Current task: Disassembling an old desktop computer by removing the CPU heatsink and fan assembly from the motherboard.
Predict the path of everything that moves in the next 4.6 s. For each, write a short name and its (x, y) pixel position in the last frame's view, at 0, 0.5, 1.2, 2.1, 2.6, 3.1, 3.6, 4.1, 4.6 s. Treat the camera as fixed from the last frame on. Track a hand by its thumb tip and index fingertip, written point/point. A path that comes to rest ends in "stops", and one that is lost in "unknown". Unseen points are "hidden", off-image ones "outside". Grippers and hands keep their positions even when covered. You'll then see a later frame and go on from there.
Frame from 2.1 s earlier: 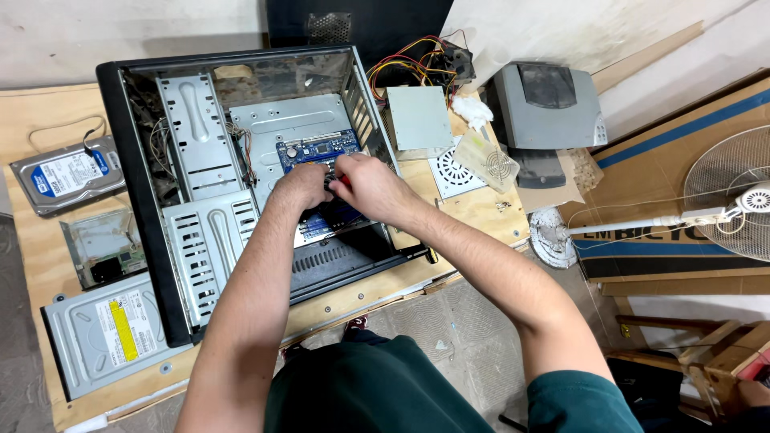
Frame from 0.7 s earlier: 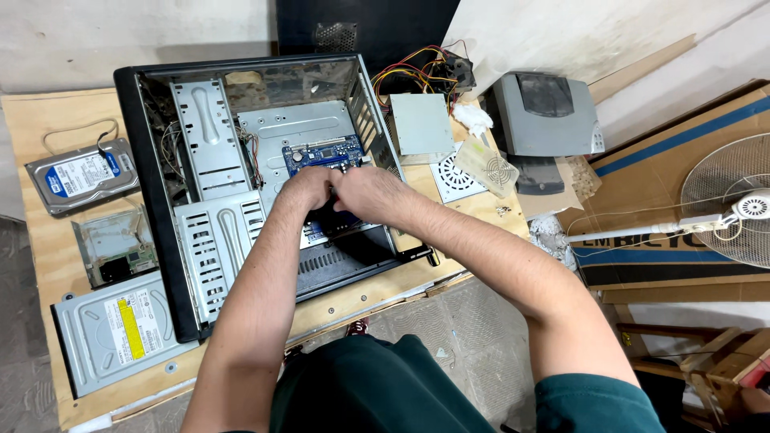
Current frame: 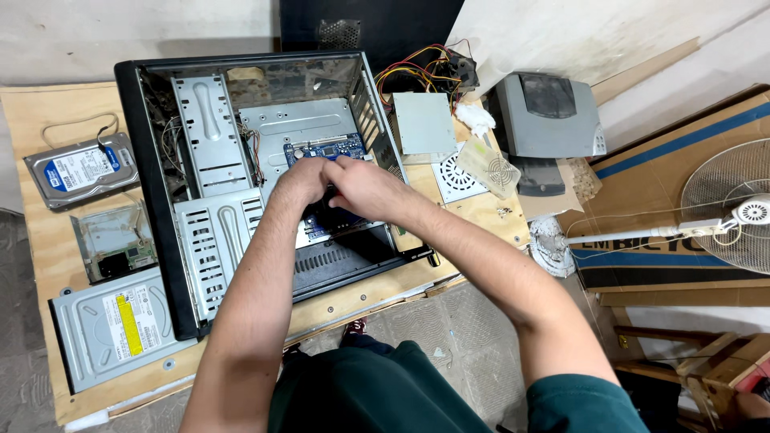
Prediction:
left hand: (324, 179)/(332, 175) (348, 188)/(339, 176) (312, 199)/(317, 199) (329, 204)/(319, 184) (337, 194)/(326, 173) (345, 185)/(317, 192) (318, 192)/(304, 195) (336, 184)/(335, 179) (346, 195)/(326, 172)
right hand: (333, 203)/(329, 174) (339, 203)/(350, 190) (337, 171)/(336, 167) (341, 183)/(338, 180) (333, 201)/(337, 193) (334, 204)/(332, 194) (328, 212)/(326, 197) (333, 208)/(337, 193) (333, 202)/(336, 195)

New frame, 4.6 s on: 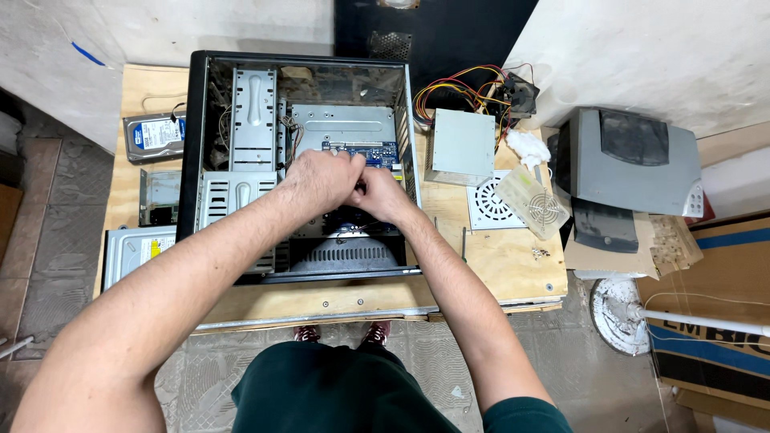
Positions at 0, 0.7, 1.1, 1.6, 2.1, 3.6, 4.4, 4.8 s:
red and blue handled screwdriver: hidden hidden (403, 150) (412, 146) (396, 158) (382, 177) (375, 179) (388, 181)
left hand: (358, 195)/(344, 170) (350, 186)/(344, 173) (366, 197)/(352, 171) (364, 215)/(363, 184) stops
right hand: (347, 200)/(352, 194) (346, 202)/(350, 196) (385, 159)/(399, 171) (392, 158)/(406, 172) (385, 175)/(399, 160) (377, 190)/(391, 173) (370, 185)/(385, 184) (379, 178)/(398, 184)

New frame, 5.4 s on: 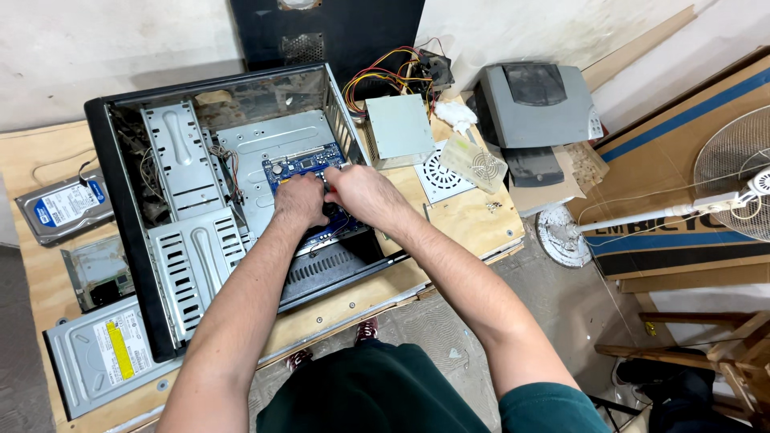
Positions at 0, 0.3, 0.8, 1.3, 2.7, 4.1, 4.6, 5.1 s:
red and blue handled screwdriver: (328, 188) hidden hidden hidden (343, 186) (345, 182) hidden hidden
right hand: (330, 198)/(337, 188) (330, 205)/(337, 186) (325, 199)/(341, 179) (337, 183)/(348, 181) (344, 192)/(344, 183) (340, 188)/(344, 181) (337, 189)/(346, 185) (332, 202)/(343, 186)

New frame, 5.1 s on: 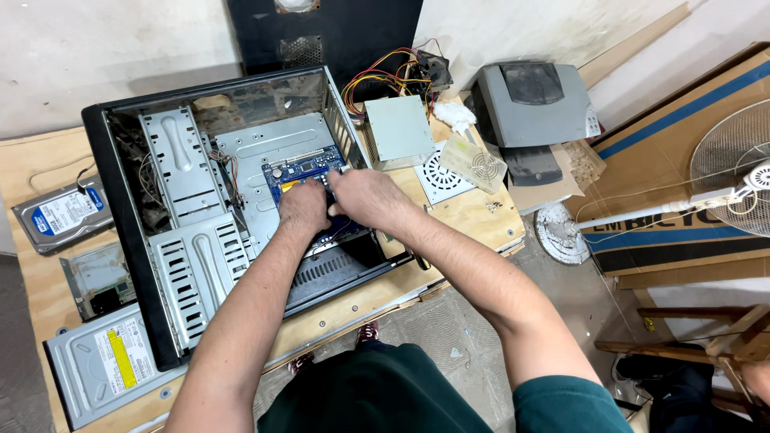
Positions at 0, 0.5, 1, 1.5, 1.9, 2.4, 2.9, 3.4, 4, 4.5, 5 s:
red and blue handled screwdriver: hidden hidden hidden hidden hidden (364, 200) (360, 185) (344, 174) hidden hidden hidden
right hand: (332, 207)/(343, 190) (341, 205)/(334, 195) (314, 214)/(330, 182) (342, 215)/(340, 187) (339, 195)/(337, 200) (375, 193)/(365, 191) (369, 189)/(364, 179) (350, 178)/(346, 169) (320, 164)/(337, 160) (331, 164)/(328, 164) (324, 167)/(334, 164)

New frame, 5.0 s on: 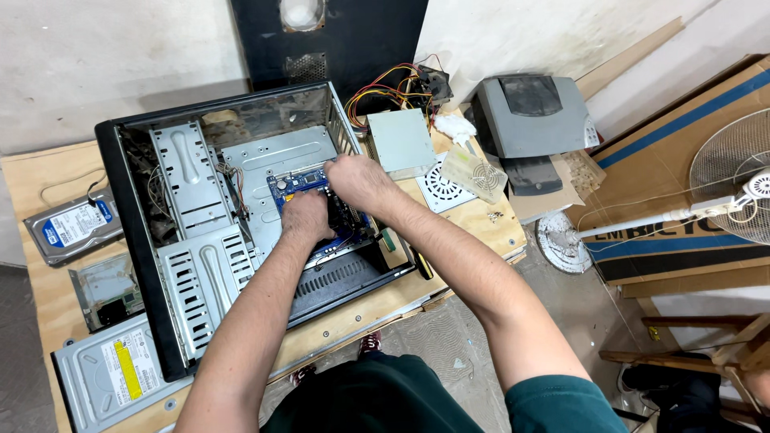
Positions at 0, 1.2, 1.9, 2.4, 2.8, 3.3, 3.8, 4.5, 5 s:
red and blue handled screwdriver: hidden (294, 167) (291, 166) (292, 169) (298, 176) (307, 184) (309, 180) (306, 188) (306, 188)
left hand: (333, 237)/(318, 206) (304, 179)/(295, 156) (307, 178)/(296, 160) (309, 182)/(296, 163) (309, 183)/(303, 162) (318, 185)/(318, 159) (316, 184)/(315, 163) (308, 187)/(315, 161) (310, 191)/(311, 160)
right hand: (328, 178)/(337, 175) (307, 172)/(300, 152) (301, 192)/(299, 194) (302, 196)/(302, 193) (317, 243)/(306, 197) (325, 242)/(311, 203) (324, 236)/(311, 206) stops

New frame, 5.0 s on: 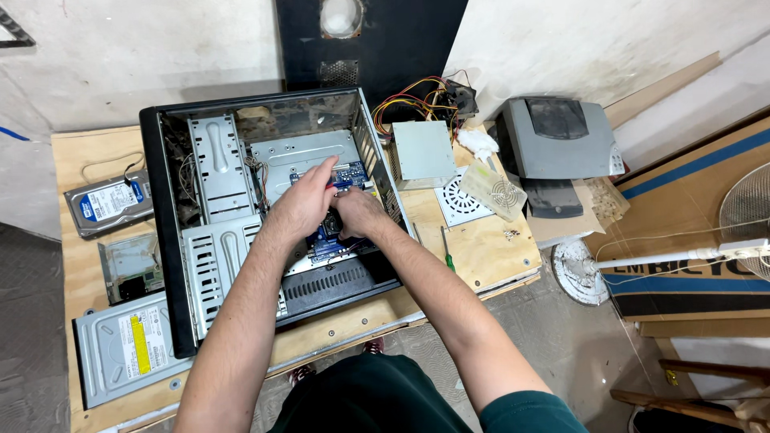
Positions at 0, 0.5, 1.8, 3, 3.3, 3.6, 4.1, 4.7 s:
red and blue handled screwdriver: (330, 186) (335, 190) (299, 187) (324, 206) (324, 206) (325, 204) (326, 213) (330, 210)
left hand: (333, 189)/(337, 159) (337, 190)/(342, 168) (297, 182)/(279, 182) (320, 220)/(317, 211) (321, 219)/(317, 210) (320, 220)/(317, 211) (322, 222)/(325, 210) (318, 224)/(323, 209)

